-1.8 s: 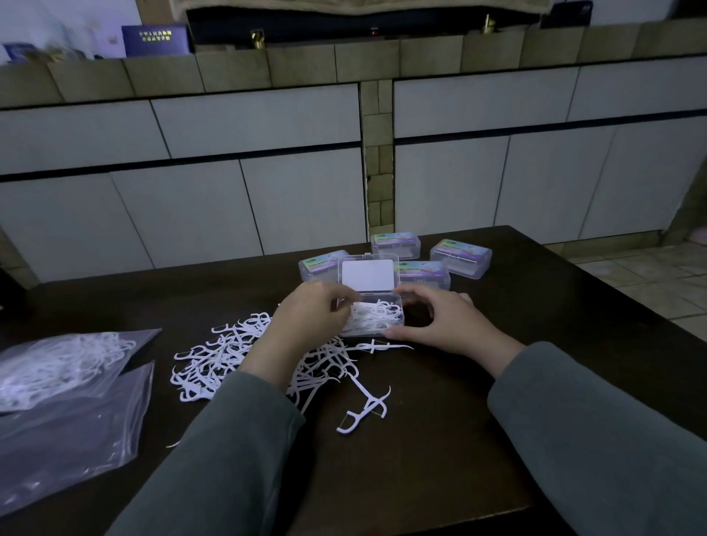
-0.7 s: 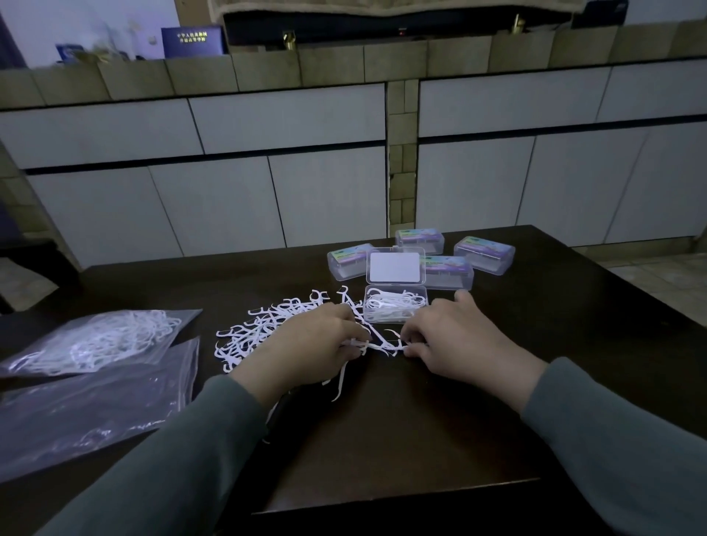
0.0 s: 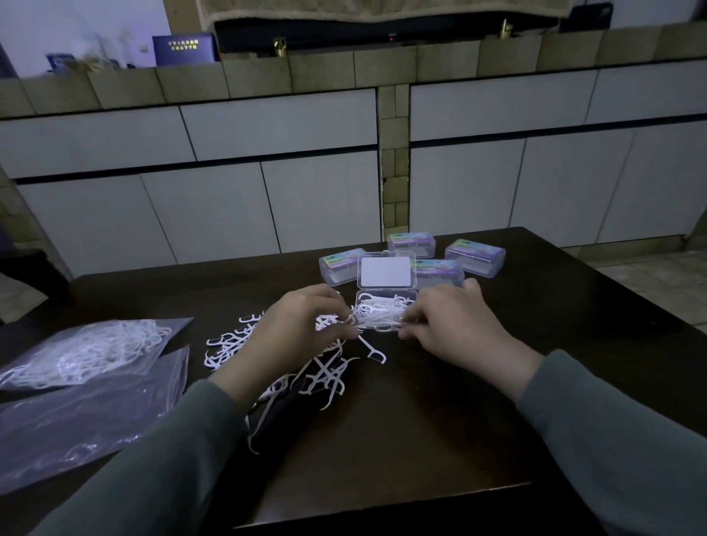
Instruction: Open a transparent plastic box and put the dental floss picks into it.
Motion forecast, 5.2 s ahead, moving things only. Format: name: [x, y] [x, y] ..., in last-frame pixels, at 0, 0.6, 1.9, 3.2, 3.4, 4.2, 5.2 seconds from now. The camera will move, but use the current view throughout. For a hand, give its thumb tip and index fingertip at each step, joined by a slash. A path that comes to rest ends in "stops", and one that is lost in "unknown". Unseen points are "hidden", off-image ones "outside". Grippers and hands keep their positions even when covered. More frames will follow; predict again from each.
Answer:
small bunch of white floss picks: [376, 322] [366, 280] [403, 292] [381, 304] stops
left hand: [359, 331]/[354, 328] [357, 271]/[355, 277] [398, 284]/[396, 275] [352, 300]/[352, 299] [383, 288]/[379, 276] [371, 290]/[368, 291] [355, 284]/[355, 285]
right hand: [393, 320]/[393, 310] [388, 277]/[393, 268] [389, 317]/[399, 280] [390, 317]/[405, 275] stops

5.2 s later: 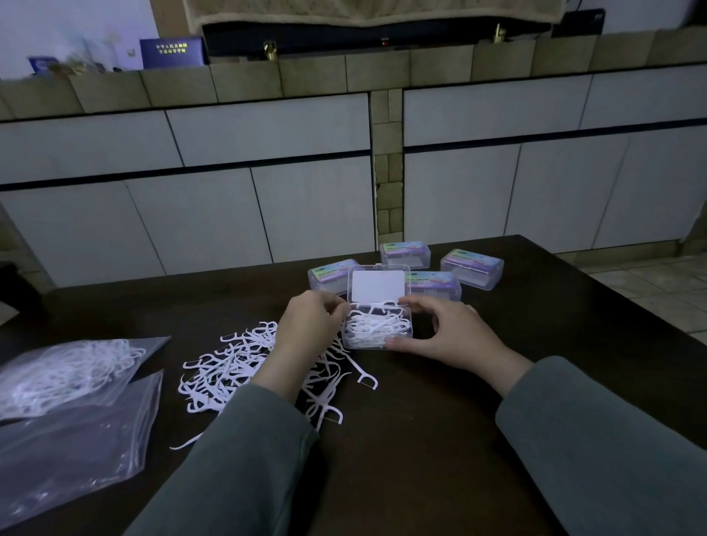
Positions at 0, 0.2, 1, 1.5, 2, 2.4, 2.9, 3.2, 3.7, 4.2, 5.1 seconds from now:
few white floss picks: hidden hidden hidden hidden hidden hidden hidden hidden hidden [297, 367] [331, 295]
left hand: [345, 300]/[345, 300] [351, 301]/[351, 304] [413, 316]/[405, 315] [364, 302]/[357, 314] [378, 314]/[376, 294] [375, 313]/[373, 298] [354, 300]/[361, 296] [287, 356]/[291, 339] [250, 417]/[253, 377] [249, 388]/[245, 379] [271, 313]/[268, 320]
right hand: [385, 340]/[399, 293] [384, 339]/[398, 292] [388, 337]/[398, 294] [386, 339]/[400, 294] [385, 338]/[400, 292] [386, 338]/[399, 292] [379, 334]/[403, 279] [330, 364]/[331, 330] [279, 382]/[273, 347] [293, 362]/[299, 352] [338, 297]/[341, 291]

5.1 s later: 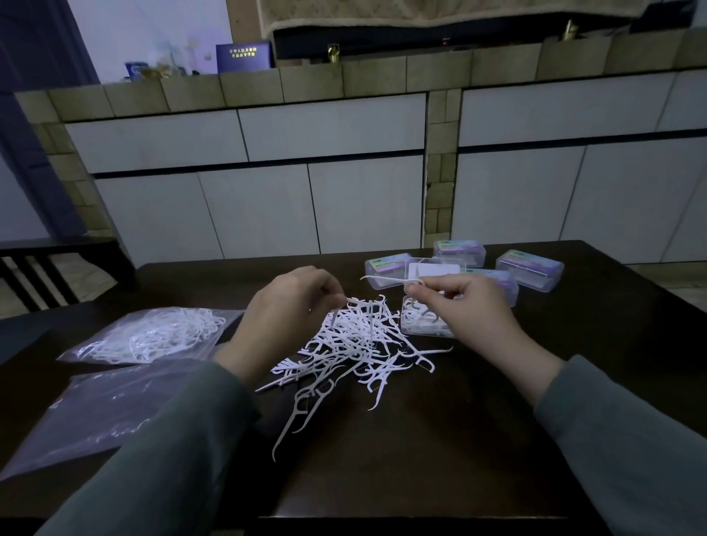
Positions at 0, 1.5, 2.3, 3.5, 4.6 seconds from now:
few white floss picks: [398, 282] [450, 272] [435, 296] [428, 305] [428, 299]
left hand: [343, 294]/[341, 299] [432, 283]/[421, 277] [432, 327]/[408, 274] [427, 328]/[408, 293] [425, 329]/[408, 294]
right hand: [405, 283]/[406, 279] [454, 274]/[454, 268] [434, 298]/[440, 277] [435, 302]/[435, 298] [428, 300]/[433, 283]

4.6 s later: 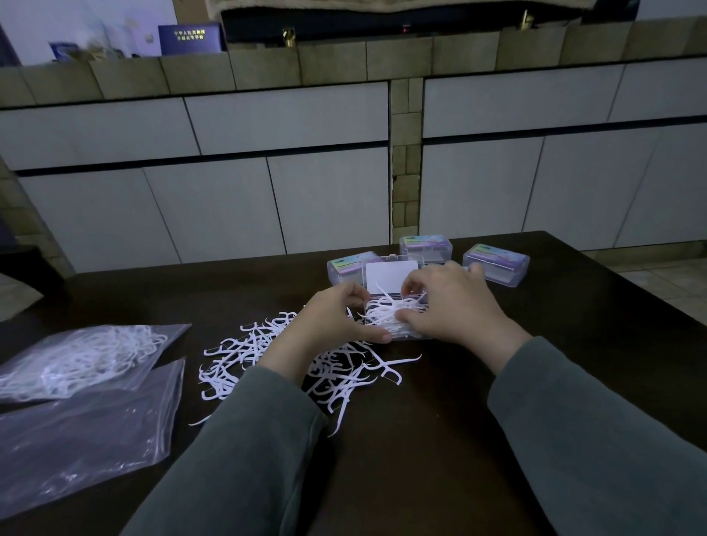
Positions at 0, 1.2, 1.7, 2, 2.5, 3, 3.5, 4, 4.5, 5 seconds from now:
few white floss picks: [393, 303] [407, 291] [397, 313] [400, 310] [396, 314] [396, 310] [397, 305] [391, 312] stops
right hand: [393, 303]/[398, 284] [393, 297]/[390, 296] [402, 302]/[403, 298] [407, 303]/[410, 296] [397, 293]/[393, 282] [349, 299]/[347, 299] [400, 295]/[397, 291] [402, 303]/[393, 296] [399, 296]/[389, 280] [385, 306]/[358, 285]

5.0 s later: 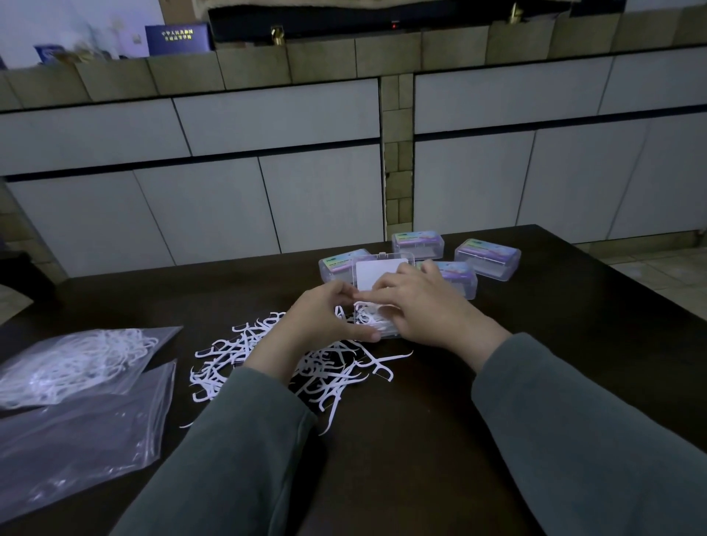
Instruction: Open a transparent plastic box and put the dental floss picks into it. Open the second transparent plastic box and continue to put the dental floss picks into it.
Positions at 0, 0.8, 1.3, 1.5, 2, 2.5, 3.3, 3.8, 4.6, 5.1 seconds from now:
clear plastic box with hinged lid: [382, 304] [386, 305] [387, 313] [388, 311] [388, 306] [370, 280] stops
clear plastic box with hinged lid: [452, 279] [452, 279] [452, 279] [452, 279] [452, 279] [455, 278] [500, 321] [446, 337] [427, 315] [425, 316]
left hand: [380, 337]/[361, 293] [378, 336]/[358, 298] [378, 336]/[360, 295] [380, 334]/[361, 293] [380, 325]/[366, 281] [436, 274]/[430, 249] [477, 323]/[479, 302] [426, 343]/[431, 322] [441, 330]/[429, 288] [442, 283]/[411, 298]
right hand: [376, 303]/[349, 282] [410, 262]/[410, 228] [394, 326]/[381, 304] [393, 322]/[380, 303] [396, 315]/[382, 294] [454, 291]/[469, 249] [499, 347]/[498, 303] [451, 360]/[446, 316] [434, 340]/[434, 301] [433, 342]/[431, 301]

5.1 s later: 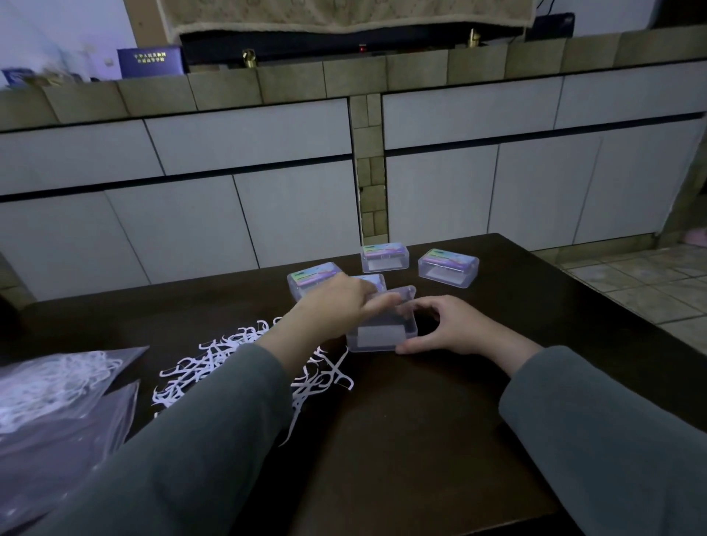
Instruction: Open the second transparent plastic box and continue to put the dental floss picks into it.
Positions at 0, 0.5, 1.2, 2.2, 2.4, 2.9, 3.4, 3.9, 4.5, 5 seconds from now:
small cluster of white floss picks: hidden hidden hidden [193, 391] [193, 391] [211, 379] [215, 364] [232, 325] [252, 311] [248, 312]
small cluster of white floss picks: hidden hidden hidden [242, 358] [242, 358] [257, 353] [254, 332] [261, 293] [277, 280] [277, 279]
left hand: [399, 293]/[373, 308] [363, 295]/[345, 277] [297, 310]/[293, 317] [186, 424]/[196, 371] [193, 418]/[210, 367] [208, 393]/[218, 372] [214, 363]/[214, 365] [215, 329]/[222, 324] [225, 321]/[229, 313] [226, 311]/[227, 313]
right hand: [392, 349]/[394, 310] [397, 352]/[397, 308] [320, 346]/[326, 319] [231, 360]/[270, 340] [244, 364]/[289, 346] [259, 357]/[278, 342] [265, 335]/[273, 337] [271, 298]/[277, 304] [286, 275]/[289, 277] [282, 274]/[274, 250]

